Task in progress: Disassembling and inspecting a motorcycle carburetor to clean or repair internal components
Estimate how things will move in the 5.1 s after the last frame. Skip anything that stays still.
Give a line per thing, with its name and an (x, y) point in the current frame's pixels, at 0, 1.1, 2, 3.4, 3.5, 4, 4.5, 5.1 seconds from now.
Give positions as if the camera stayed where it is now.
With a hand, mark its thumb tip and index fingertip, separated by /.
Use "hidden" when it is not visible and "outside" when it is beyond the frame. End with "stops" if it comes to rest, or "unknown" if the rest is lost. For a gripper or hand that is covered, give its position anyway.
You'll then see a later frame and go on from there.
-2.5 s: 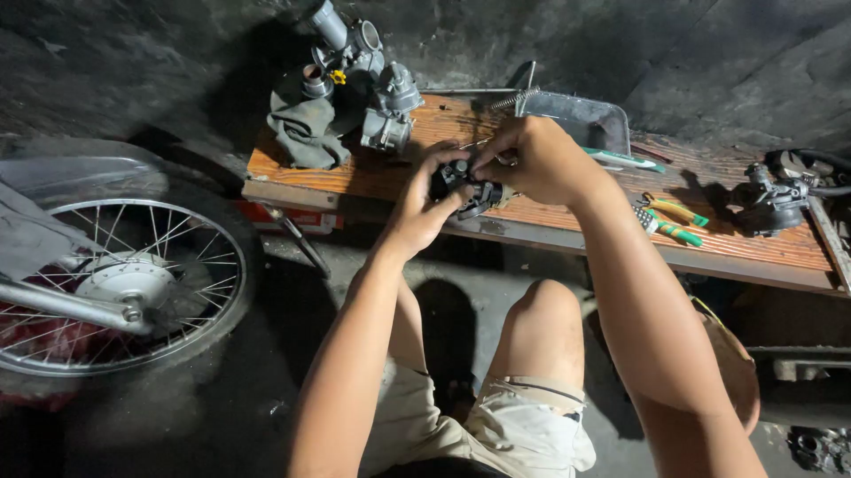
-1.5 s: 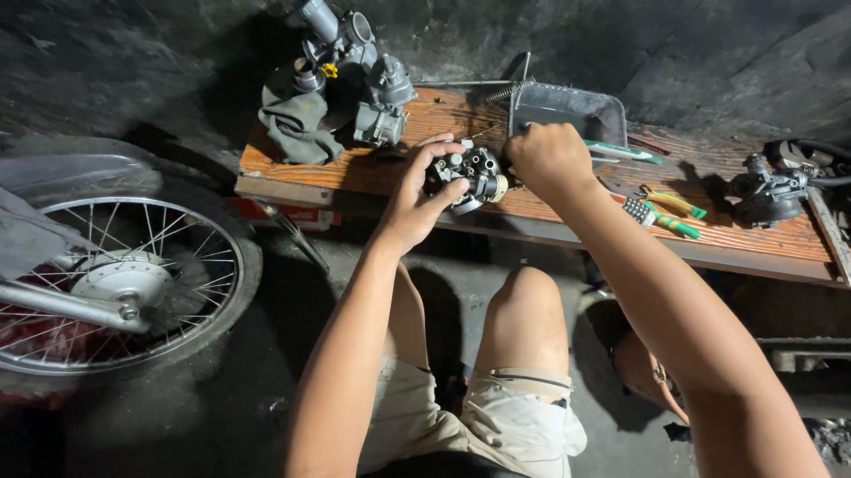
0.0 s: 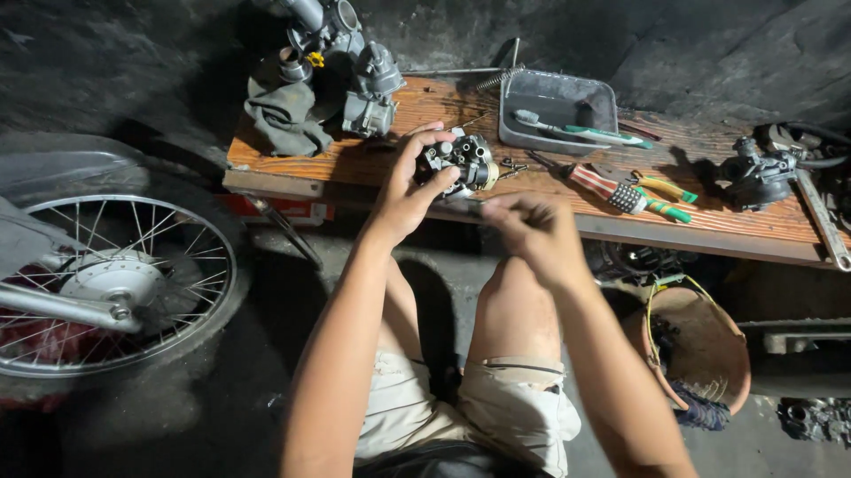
screwdriver with stars-and-stripes handle: (594, 183) (594, 183) (617, 169) (531, 152) (528, 151) (475, 140) (512, 143) (572, 148)
left hand: (459, 171)/(453, 138) (457, 172)/(461, 146) (455, 170)/(465, 149) (458, 171)/(462, 158) (457, 172)/(460, 158) (454, 173)/(463, 156) (469, 177)/(444, 124) (478, 174)/(458, 127)
right hand: (483, 210)/(483, 209) (485, 180)/(491, 183) (604, 180)/(633, 174) (526, 156)/(571, 135) (524, 154)/(566, 133) (494, 169)/(497, 130) (537, 164)/(548, 122) (576, 185)/(583, 152)

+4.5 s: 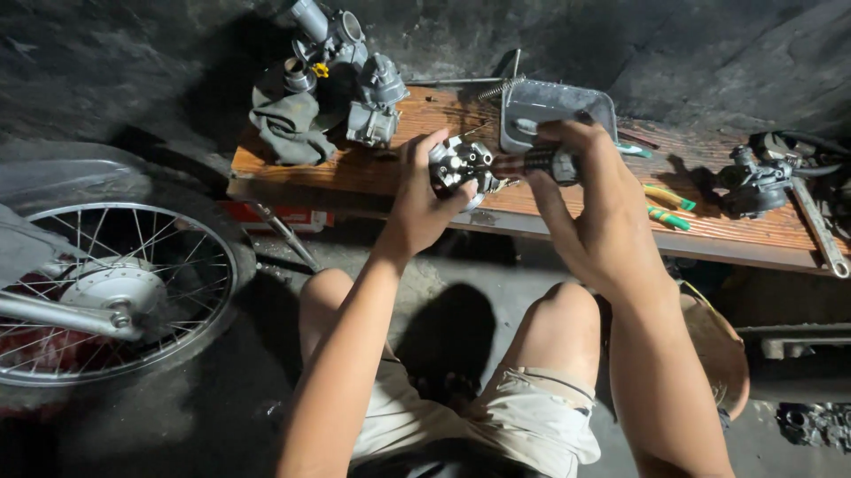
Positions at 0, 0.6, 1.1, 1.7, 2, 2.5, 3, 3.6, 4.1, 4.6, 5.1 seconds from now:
screwdriver with stars-and-stripes handle: (524, 165) (555, 174) (560, 158) (563, 181) (556, 184) (550, 184) stops
left hand: (470, 185)/(445, 133) (479, 182)/(458, 136) (484, 180)/(466, 143) (481, 195)/(457, 158) (481, 189)/(462, 158) (483, 181)/(470, 133) stops
right hand: (538, 174)/(549, 133) (575, 194)/(582, 162) (589, 142)/(613, 136) (592, 187)/(601, 155) (591, 194)/(583, 179) (591, 177)/(581, 193) (603, 170)/(583, 190) (595, 186)/(577, 175) (599, 169)/(568, 187) (595, 172)/(564, 184) (597, 175)/(572, 189)

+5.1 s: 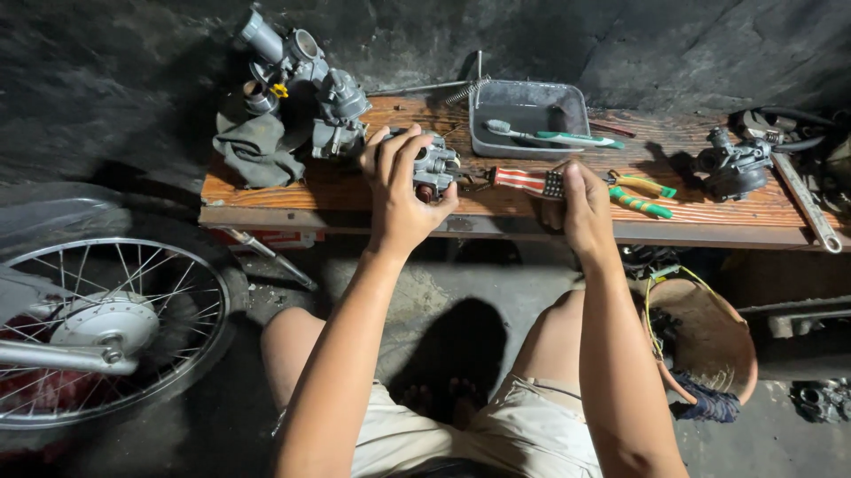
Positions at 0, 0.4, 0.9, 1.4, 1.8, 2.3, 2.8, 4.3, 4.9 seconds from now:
left hand: (451, 186)/(432, 140) (450, 186)/(431, 140) (451, 186)/(431, 141) (449, 186)/(430, 140) (452, 185)/(430, 139) (451, 185)/(431, 139) (450, 185)/(430, 141) (460, 168)/(436, 139) (464, 184)/(420, 121)
right hand: (568, 173)/(546, 188) (560, 181)/(552, 171) (552, 191)/(548, 168) (554, 203)/(556, 169) (576, 170)/(571, 162) (562, 185)/(560, 160) (548, 177)/(539, 166) (571, 169)/(555, 167) (563, 173)/(549, 167)

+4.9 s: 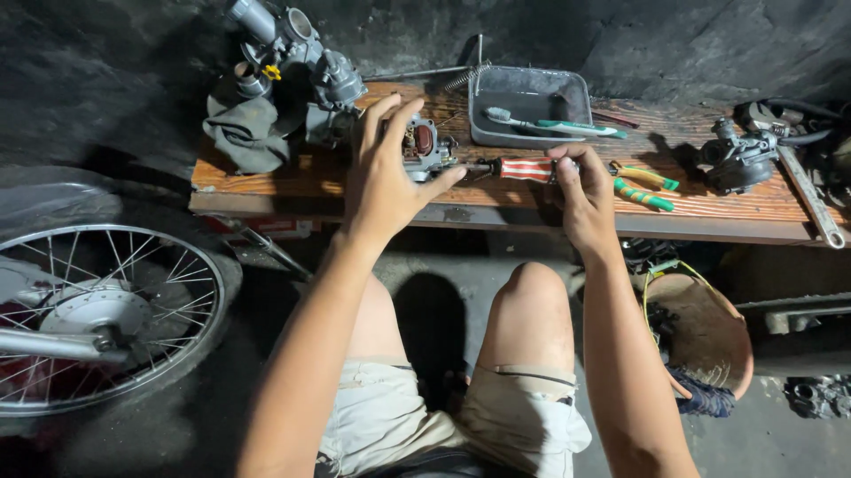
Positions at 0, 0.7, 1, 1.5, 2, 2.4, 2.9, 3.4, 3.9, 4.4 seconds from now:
left hand: (463, 172)/(418, 106) (447, 173)/(423, 114) (446, 173)/(415, 128) stops
right hand: (565, 163)/(551, 157) (565, 162)/(548, 157) (557, 162)/(545, 154) (555, 160)/(547, 157) (554, 162)/(550, 155) (555, 163)/(552, 154) (555, 171)/(556, 153) (555, 177)/(552, 150) (564, 177)/(557, 148) (567, 164)/(556, 144)

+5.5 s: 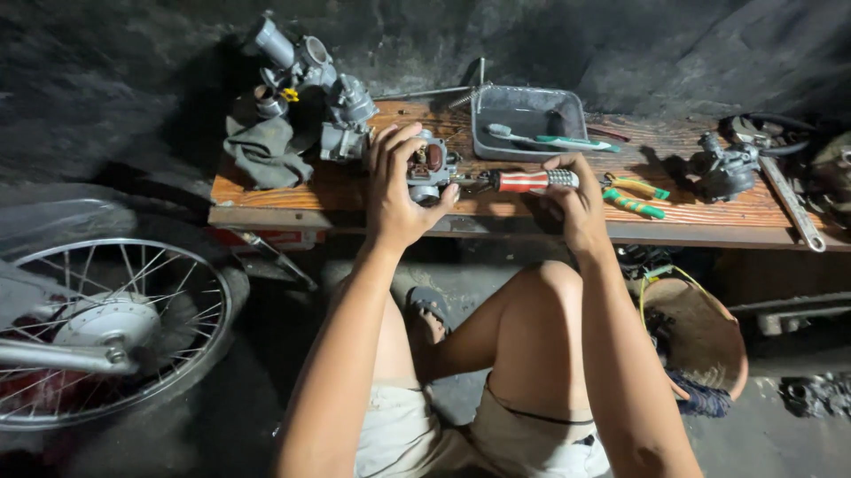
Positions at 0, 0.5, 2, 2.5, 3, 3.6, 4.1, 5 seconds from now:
right hand: (551, 191)/(546, 169) (558, 177)/(547, 176) (549, 191)/(543, 179) (556, 186)/(539, 190) (555, 193)/(545, 180) (557, 180)/(544, 182) (562, 186)/(549, 165) (550, 186)/(543, 181)

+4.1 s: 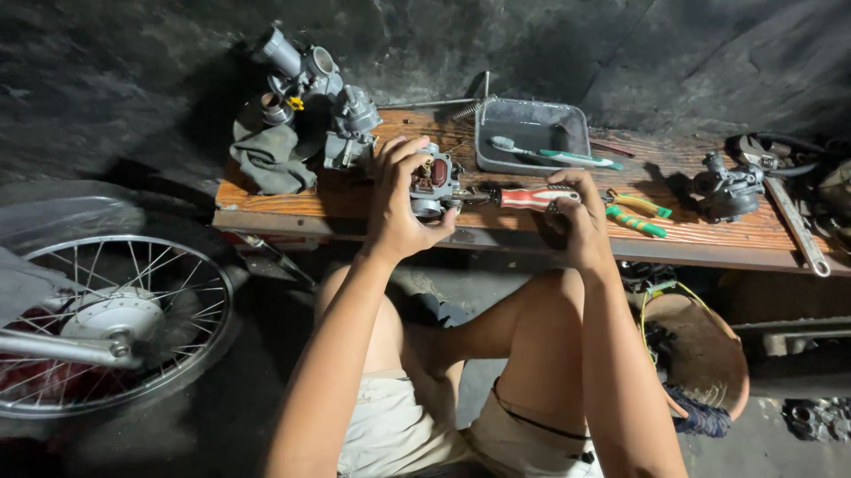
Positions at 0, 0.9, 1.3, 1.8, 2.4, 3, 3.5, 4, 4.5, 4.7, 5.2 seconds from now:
screwdriver with stars-and-stripes handle: (523, 198) (523, 201) (523, 199) (523, 200) (572, 199) (551, 194) stops
left hand: (458, 209)/(432, 162) (467, 202)/(428, 163) (467, 202)/(429, 158) (467, 204)/(429, 159) (463, 197)/(423, 157) (458, 201)/(414, 157) (445, 203)/(406, 159) (430, 190)/(399, 156) (432, 195)/(405, 159) (434, 194)/(405, 159) (437, 199)/(406, 165)
right hand: (563, 200)/(552, 179) (552, 199)/(545, 195) (553, 194)/(547, 202) (548, 199)/(546, 193) (585, 215)/(600, 190) (565, 220)/(572, 197) (450, 215)/(455, 201) (441, 205)/(449, 201) (443, 205)/(448, 206) (441, 208)/(449, 201) (451, 202)/(456, 194)

